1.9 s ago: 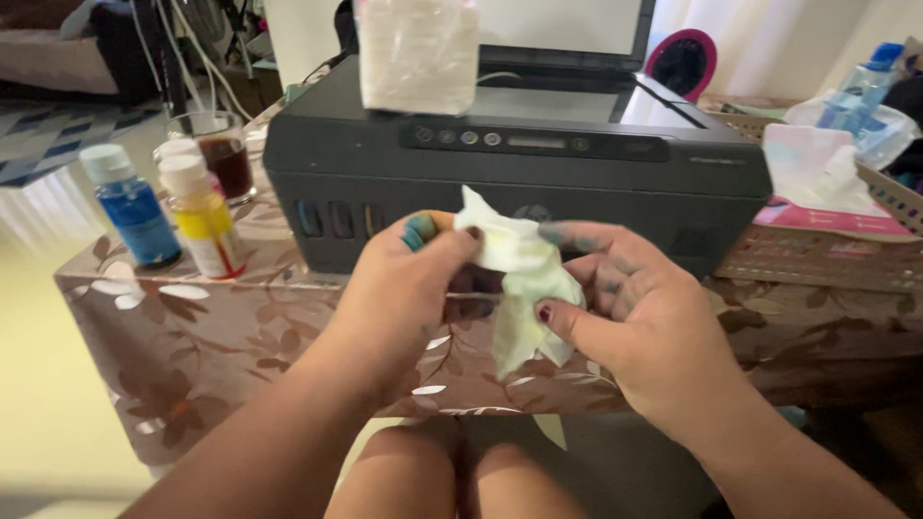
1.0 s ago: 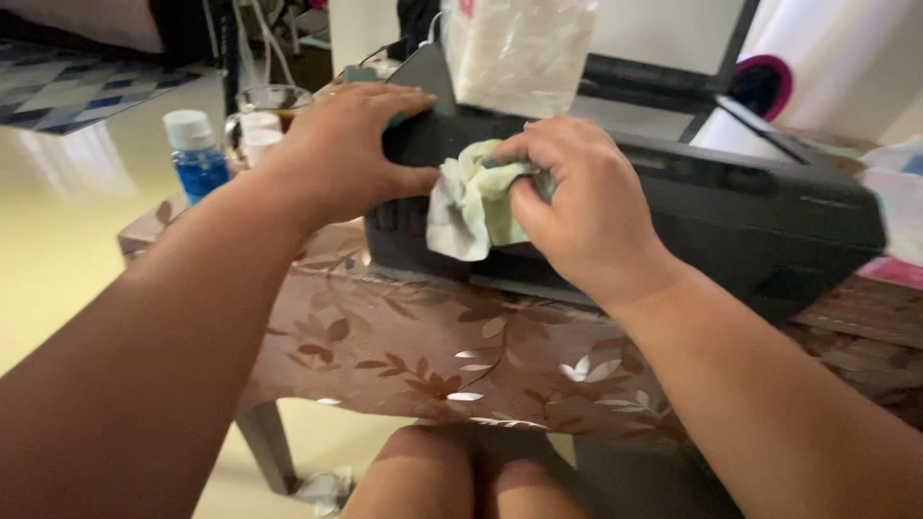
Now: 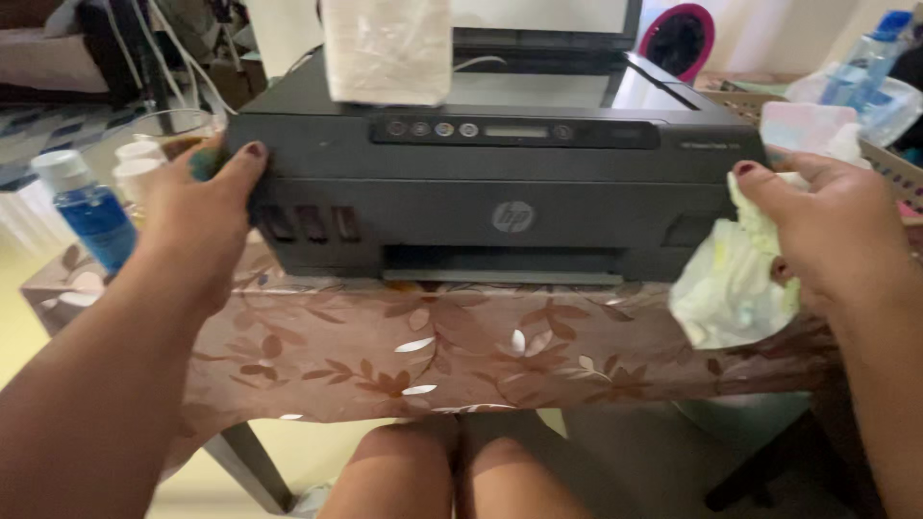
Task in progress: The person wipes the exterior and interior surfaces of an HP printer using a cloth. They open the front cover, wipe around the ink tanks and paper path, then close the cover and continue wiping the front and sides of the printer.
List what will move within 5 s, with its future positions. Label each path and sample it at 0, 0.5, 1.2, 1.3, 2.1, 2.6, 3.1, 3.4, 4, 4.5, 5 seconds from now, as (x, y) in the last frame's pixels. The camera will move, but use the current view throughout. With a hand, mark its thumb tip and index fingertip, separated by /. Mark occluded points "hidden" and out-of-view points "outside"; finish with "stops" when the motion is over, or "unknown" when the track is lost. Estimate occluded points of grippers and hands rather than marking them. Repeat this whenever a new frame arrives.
ink-stained yellowish wipe: (733, 277) (753, 386) (749, 406) (754, 406) (743, 284) (763, 267) (775, 271) (760, 270) (748, 274) stops
dark gray printer front cover: (505, 199) (487, 272) (500, 290) (504, 291) (499, 197) stops
left hand: (253, 143)/(266, 136) (210, 233)/(187, 198) (228, 249)/(196, 214) (232, 245)/(199, 213) (269, 139)/(245, 112) (288, 164)/(249, 125) (284, 162)/(241, 110) (275, 158)/(238, 122) (251, 129)/(253, 144) (255, 122)/(263, 143) (240, 150)/(235, 132)
right hand: (742, 166)/(759, 157) (771, 292)/(790, 245) (767, 319)/(793, 267) (771, 317)/(798, 257) (714, 205)/(771, 133) (718, 198)/(738, 139) (726, 184)/(739, 146) (724, 179)/(737, 152) (736, 196)/(749, 158) (725, 194)/(741, 141) (744, 181)/(756, 158)

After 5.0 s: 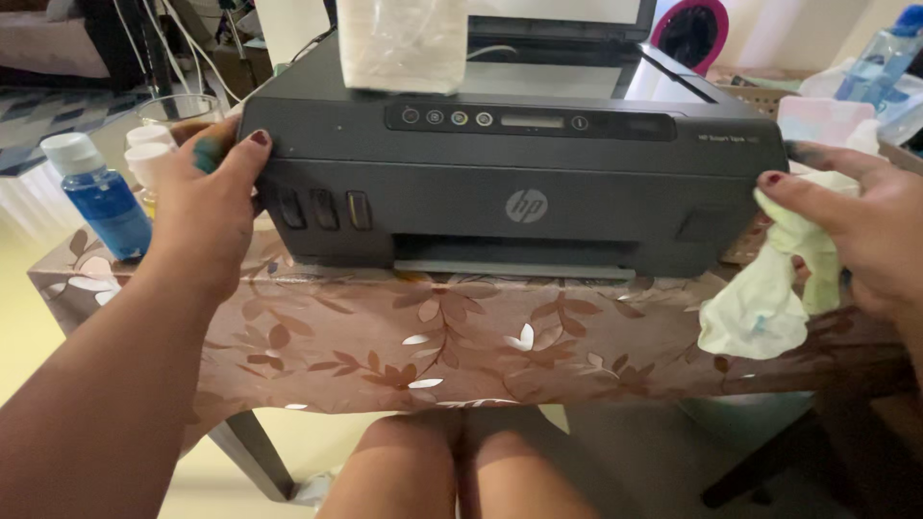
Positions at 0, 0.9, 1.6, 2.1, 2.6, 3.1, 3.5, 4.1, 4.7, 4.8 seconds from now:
ink-stained yellowish wipe: (767, 280) (805, 339) (781, 328) (772, 313) (762, 297) (751, 280) (753, 292) (753, 277) (573, 419) (546, 400)
dark gray printer front cover: (516, 187) (529, 207) (519, 205) (492, 289) (492, 241) (515, 183) stops
left hand: (258, 136)/(254, 118) (257, 179)/(225, 133) (195, 93)/(242, 112) (163, 262)/(222, 234) (198, 187)/(232, 176) (279, 95)/(239, 69) (275, 102)/(256, 89) (274, 108)/(258, 98) (482, 184)/(464, 81) (518, 202)/(507, 95)
right hand: (772, 183)/(784, 159) (802, 230)/(798, 250) (808, 217)/(813, 217) unknown

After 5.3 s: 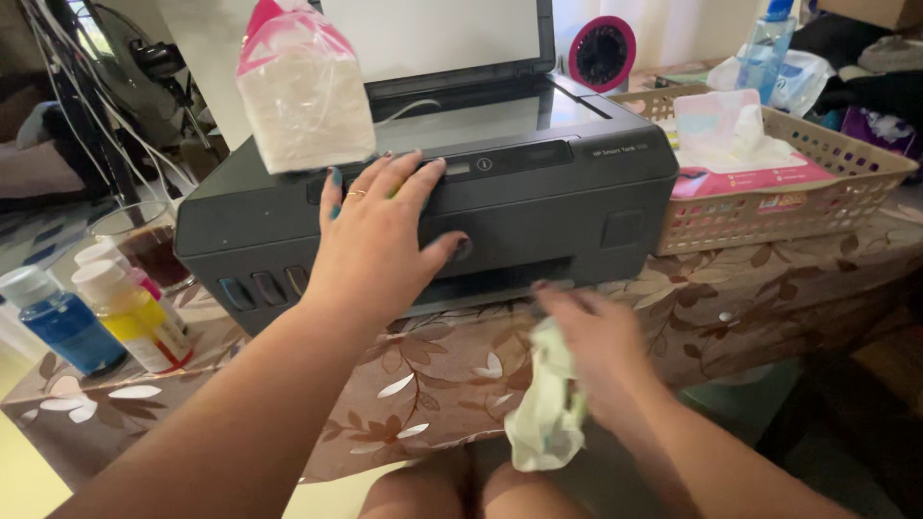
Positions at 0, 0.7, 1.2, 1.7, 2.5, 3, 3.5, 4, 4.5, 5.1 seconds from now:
ink-stained yellowish wipe: (549, 401) (689, 299) (675, 248) (690, 246) (685, 249) (683, 239) (697, 259) (703, 257) (708, 262) (691, 300)
left hand: (457, 242)/(435, 163) (466, 247)/(434, 142) (459, 247)/(432, 148) (456, 247)/(428, 151) (181, 217)/(181, 227) (188, 211)/(177, 245) (222, 245)/(213, 218) (170, 242)/(187, 237) (174, 235)/(201, 235) (201, 242)/(221, 242)
right hand: (554, 289)/(546, 304) (682, 204)/(682, 189) (665, 139)/(659, 138) (660, 141)/(658, 126) (686, 154)/(686, 142) (690, 140)/(677, 135) (651, 182)/(670, 134) (655, 191)/(676, 135) (667, 192)/(672, 149) (659, 197)/(671, 156)

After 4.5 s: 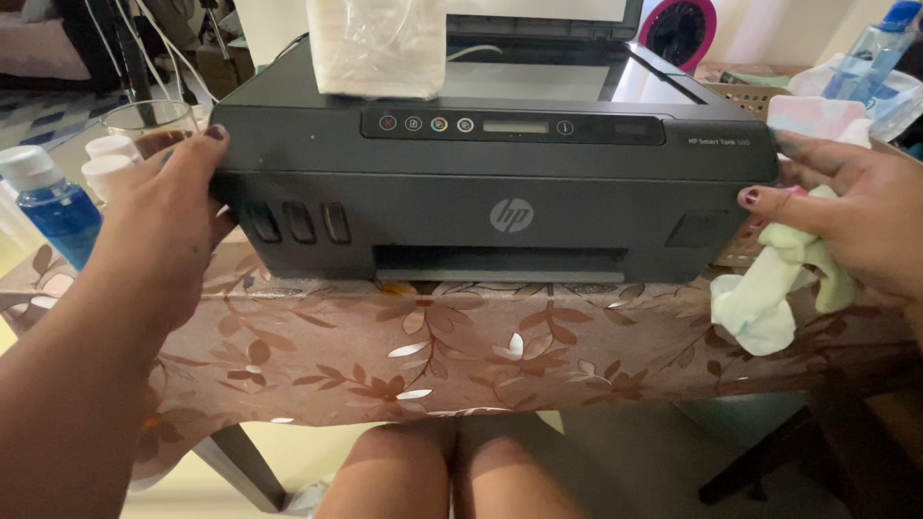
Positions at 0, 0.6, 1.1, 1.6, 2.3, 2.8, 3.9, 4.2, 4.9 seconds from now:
ink-stained yellowish wipe: (772, 281) (749, 319) (761, 329) (738, 302) (709, 313) (605, 294) (514, 287) (491, 274) (501, 392)
left hand: (204, 140)/(230, 148) (231, 154)/(251, 160) (230, 166)/(240, 159) (236, 150)/(251, 156) (288, 247)/(290, 224) (448, 311)/(463, 269) (355, 360)/(386, 287) (326, 364)/(374, 286) (477, 396)/(486, 385)
right hand: (748, 198)/(759, 152) (744, 201)/(760, 159) (752, 212)/(766, 159) (741, 194)/(753, 154) (722, 249)/(730, 232) (570, 320)/(555, 275) (505, 308)/(510, 257) (426, 309)/(427, 267) (530, 345)/(507, 328)

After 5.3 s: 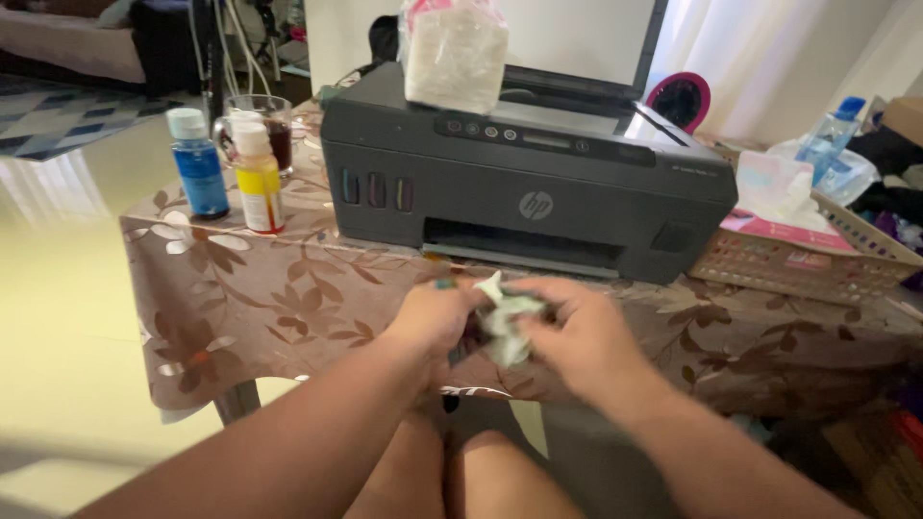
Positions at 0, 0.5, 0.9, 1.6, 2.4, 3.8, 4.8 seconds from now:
ink-stained yellowish wipe: (506, 317) (517, 274) (505, 261) (505, 297) (465, 264) (613, 254) (704, 274)
clean white wipe: (796, 199) (796, 199) (796, 199) (796, 199) hidden hidden (756, 215)
left hand: (482, 294)/(487, 294) (471, 260)/(486, 266) (475, 252)/(482, 265) (476, 273)/(479, 279) (452, 294)/(452, 266) (600, 224)/(623, 239) (672, 222)/(726, 246)
right hand: (520, 321)/(508, 291) (534, 280)/(534, 253) (525, 274)/(519, 256) (523, 306)/(515, 292) (485, 273)/(476, 257) (731, 175)/(725, 172) (838, 192)/(815, 186)

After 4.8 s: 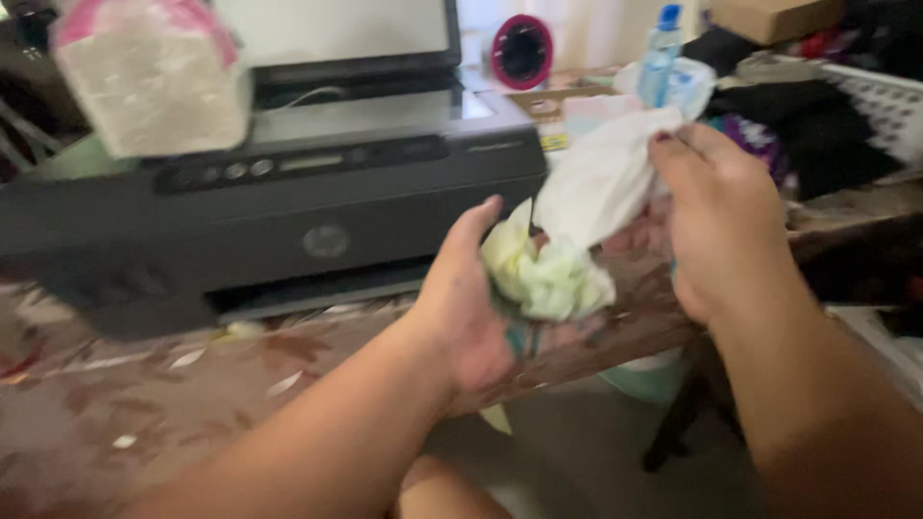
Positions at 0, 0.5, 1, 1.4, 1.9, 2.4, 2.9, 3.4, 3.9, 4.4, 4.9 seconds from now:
ink-stained yellowish wipe: (545, 274) (307, 401) (230, 415) (131, 447) (249, 414) (213, 421) (133, 336) (121, 365) stops
clean white wipe: (603, 176) (247, 388) (315, 329) (65, 376) (339, 315) (252, 327) (620, 256) (565, 285) (549, 280) stops
dark gray HP printer: (300, 182) (300, 182) (300, 182) (300, 182) (300, 182) (300, 182) (300, 182) (327, 181) (322, 177) stops
left hand: (496, 222)/(562, 233) (291, 339)/(324, 324) (193, 368)/(225, 360) (98, 390)/(132, 384) (238, 358)/(262, 356) (192, 367)/(222, 365) (108, 291)/(83, 288) (126, 324)/(118, 306) (121, 320)/(102, 301) (123, 315)/(115, 327) (123, 316)/(102, 332)
right hand: (660, 144)/(639, 140) (329, 348)/(309, 335) (340, 336)/(337, 313) (195, 390)/(139, 365) (357, 312)/(358, 293) (312, 346)/(302, 301) (616, 241)/(623, 232) (541, 256)/(576, 231) (525, 251)/(556, 228) stops

